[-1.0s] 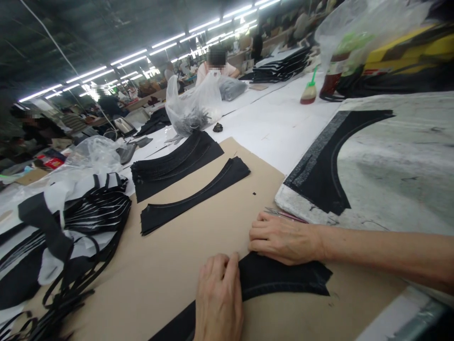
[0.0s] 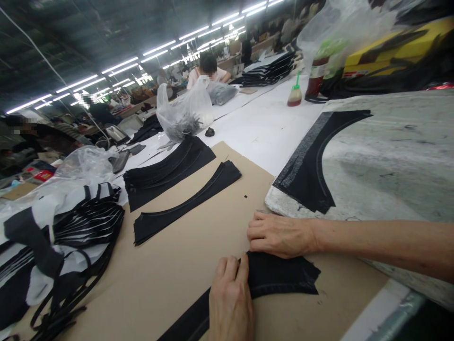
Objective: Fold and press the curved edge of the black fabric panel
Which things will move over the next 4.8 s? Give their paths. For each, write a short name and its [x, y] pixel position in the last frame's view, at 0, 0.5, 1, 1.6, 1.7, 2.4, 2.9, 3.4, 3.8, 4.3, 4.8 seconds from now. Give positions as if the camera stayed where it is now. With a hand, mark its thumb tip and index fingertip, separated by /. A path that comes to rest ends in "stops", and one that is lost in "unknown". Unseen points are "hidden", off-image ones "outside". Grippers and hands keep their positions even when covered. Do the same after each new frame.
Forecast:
left hand: [237, 275]/[248, 254] [237, 278]/[251, 249] [241, 274]/[258, 243] [245, 270]/[259, 243] [245, 269]/[259, 243] [239, 302]/[243, 266] [181, 333]/[195, 298] outside/[165, 329] outside outside outside
right hand: [257, 247]/[260, 252] [268, 243]/[269, 247] [276, 238]/[278, 243] [290, 232]/[264, 231] [289, 240]/[263, 239] [275, 255]/[250, 258] [231, 294]/[202, 299] [228, 300]/[198, 304] [238, 293]/[203, 300] unknown

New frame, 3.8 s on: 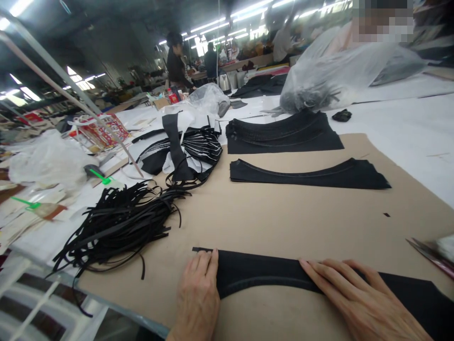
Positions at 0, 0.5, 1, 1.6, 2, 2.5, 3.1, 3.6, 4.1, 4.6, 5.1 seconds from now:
curved black fabric panel: [298, 275] [298, 275] [298, 275] [298, 275] [298, 275] [266, 264] [275, 261] [292, 239] [252, 246] [223, 244] [261, 284]
left hand: [202, 269]/[214, 250] [245, 283]/[237, 248] [196, 271]/[199, 247] [247, 318]/[256, 305] [254, 285]/[259, 263] [201, 267]/[205, 255] [202, 272]/[204, 276] [237, 221]/[224, 216] [280, 221]/[276, 214] [307, 258]/[298, 217] outside

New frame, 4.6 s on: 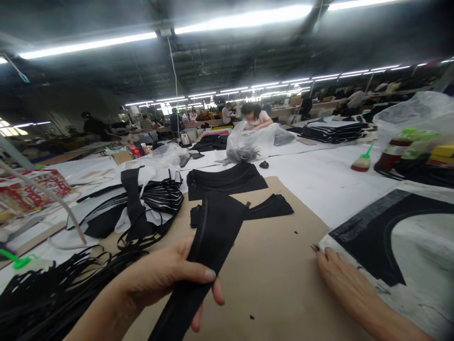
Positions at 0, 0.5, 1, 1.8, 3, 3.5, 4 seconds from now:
curved black fabric panel: [183, 303] [241, 334] outside outside outside stops
pink thread snips: [319, 251] [319, 251] [331, 254] outside outside [295, 340] [294, 339]
left hand: [215, 276]/[224, 251] outside outside outside outside stops
right hand: [333, 266]/[323, 264] [358, 285]/[336, 272] [338, 265]/[335, 266] outside [294, 330]/outside [292, 326]/outside [291, 323]/outside

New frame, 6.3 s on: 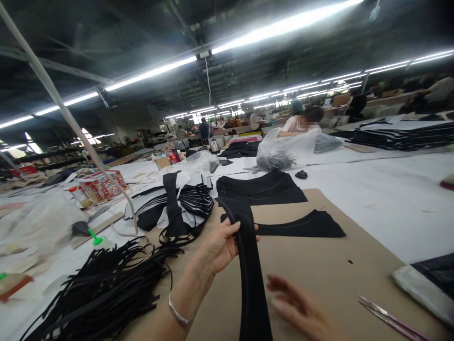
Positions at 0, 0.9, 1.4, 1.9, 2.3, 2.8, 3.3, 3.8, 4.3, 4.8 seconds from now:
curved black fabric panel: [251, 279] [296, 308] [308, 274] [273, 229] [276, 231] [280, 229] [273, 229] stops
left hand: [244, 222]/[246, 217] [307, 257]/[308, 256] [278, 318]/[278, 312] [234, 219]/[231, 221] [233, 212]/[231, 210] [234, 218]/[239, 214] [250, 240]/[253, 232] [229, 236]/[232, 231] [263, 240]/[266, 235] [288, 247]/[294, 238]

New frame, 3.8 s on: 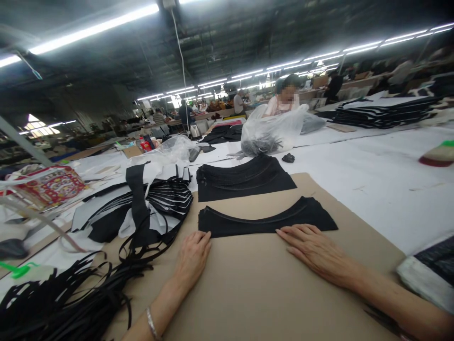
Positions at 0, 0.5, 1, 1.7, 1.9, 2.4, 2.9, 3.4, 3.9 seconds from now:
curved black fabric panel with gray glued edge: [438, 265] [438, 265] [438, 265] [438, 265] [438, 265] [438, 265] [438, 265] outside outside
left hand: [209, 243]/[213, 235] [250, 243]/[253, 234] [281, 250]/[287, 237] [453, 299]/outside [448, 296]/outside [443, 296]/outside [446, 296]/outside stops
right hand: [289, 248]/[276, 234] [290, 253]/[278, 235] outside outside outside outside outside outside outside

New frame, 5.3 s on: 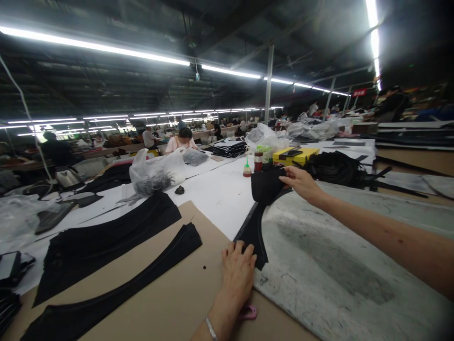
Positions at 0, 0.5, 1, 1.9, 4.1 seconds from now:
curved black fabric panel with gray glued edge: [265, 189] [282, 148] [297, 158] outside hidden
left hand: [252, 255]/[255, 249] [254, 254]/[256, 244] [254, 250]/[256, 248] outside unknown
right hand: [279, 178]/[278, 174] [312, 119]/[309, 121] [290, 116]/[287, 117] unknown

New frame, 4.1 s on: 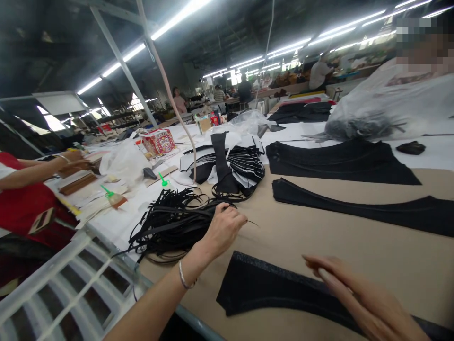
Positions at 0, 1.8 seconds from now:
thin black fabric strip: [231, 210] [286, 298]
left hand: [242, 221]/[246, 225] [283, 289]/[284, 298]

